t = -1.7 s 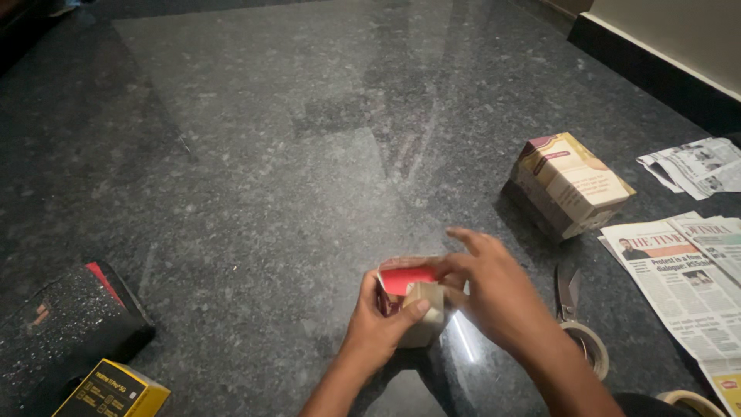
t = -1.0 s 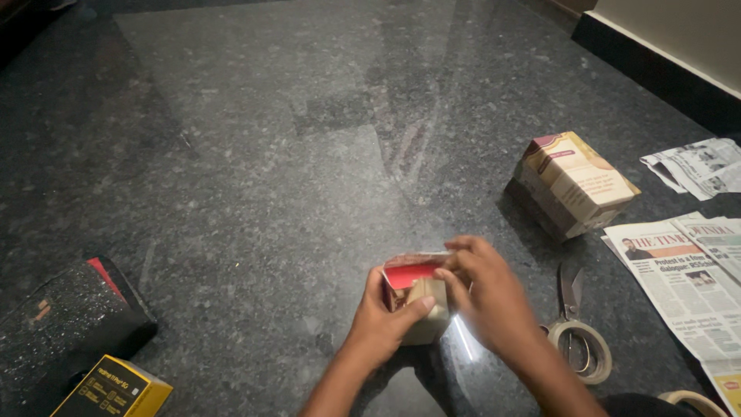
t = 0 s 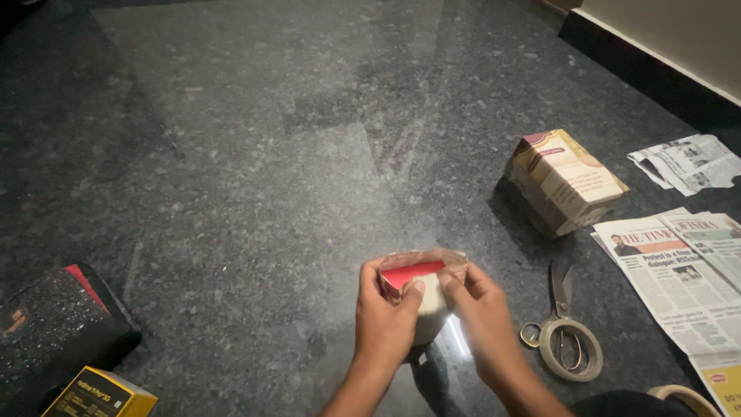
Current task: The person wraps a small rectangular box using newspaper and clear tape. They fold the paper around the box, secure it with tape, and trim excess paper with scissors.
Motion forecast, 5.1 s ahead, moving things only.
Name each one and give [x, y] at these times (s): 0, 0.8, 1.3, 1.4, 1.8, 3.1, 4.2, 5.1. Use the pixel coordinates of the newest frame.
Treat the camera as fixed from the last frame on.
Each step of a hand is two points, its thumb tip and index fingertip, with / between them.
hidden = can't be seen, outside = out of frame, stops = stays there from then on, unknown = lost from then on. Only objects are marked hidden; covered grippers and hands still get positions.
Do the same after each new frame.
left hand: [417, 285]/[395, 262] [416, 288]/[396, 264] [420, 287]/[398, 264] [419, 287]/[398, 265] [418, 289]/[389, 255] [390, 285]/[368, 258] [387, 280]/[377, 251] [384, 277]/[370, 252]
right hand: [450, 279]/[436, 266] [467, 249]/[470, 216] [459, 269]/[461, 269] [465, 274]/[470, 266] [416, 329]/[425, 279] [417, 328]/[406, 301] stops

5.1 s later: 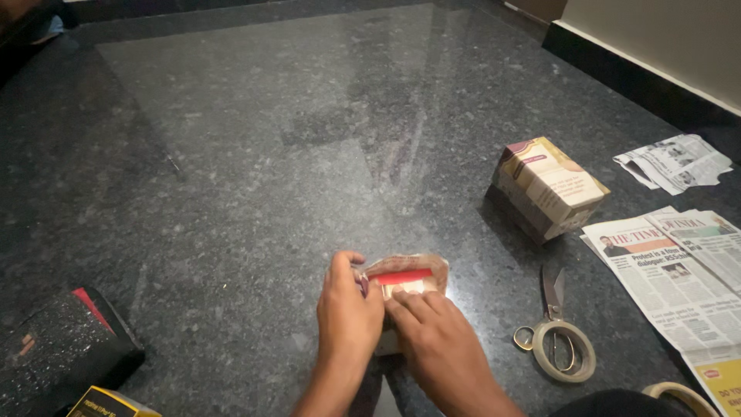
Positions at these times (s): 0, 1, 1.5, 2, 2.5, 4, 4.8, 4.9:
left hand: [370, 282]/[356, 259] [370, 267]/[372, 251] [355, 281]/[356, 267] [384, 320]/[365, 278] [384, 300]/[355, 270] [391, 285]/[371, 261] [397, 278]/[379, 260] [397, 279]/[378, 260]
right hand: [403, 334]/[390, 302] [401, 335]/[387, 302] [407, 334]/[391, 304] [410, 336]/[400, 317] [418, 332]/[409, 298] [427, 315]/[414, 285] [429, 303]/[426, 286] [442, 286]/[441, 272]

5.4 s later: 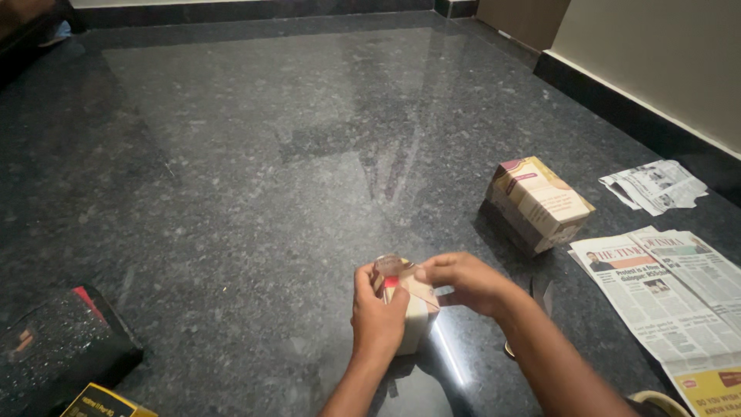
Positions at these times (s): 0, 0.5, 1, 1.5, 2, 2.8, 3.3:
left hand: [402, 288]/[379, 266] [404, 285]/[379, 265] [402, 286]/[379, 265] [403, 286]/[380, 266] [404, 284]/[376, 265] [421, 338]/[398, 288] [419, 342]/[406, 293]
right hand: [421, 273]/[416, 278] [411, 271]/[410, 262] [401, 257]/[400, 261] [421, 270]/[417, 270] [420, 326]/[415, 296] [425, 329]/[419, 299] [424, 330]/[418, 298]

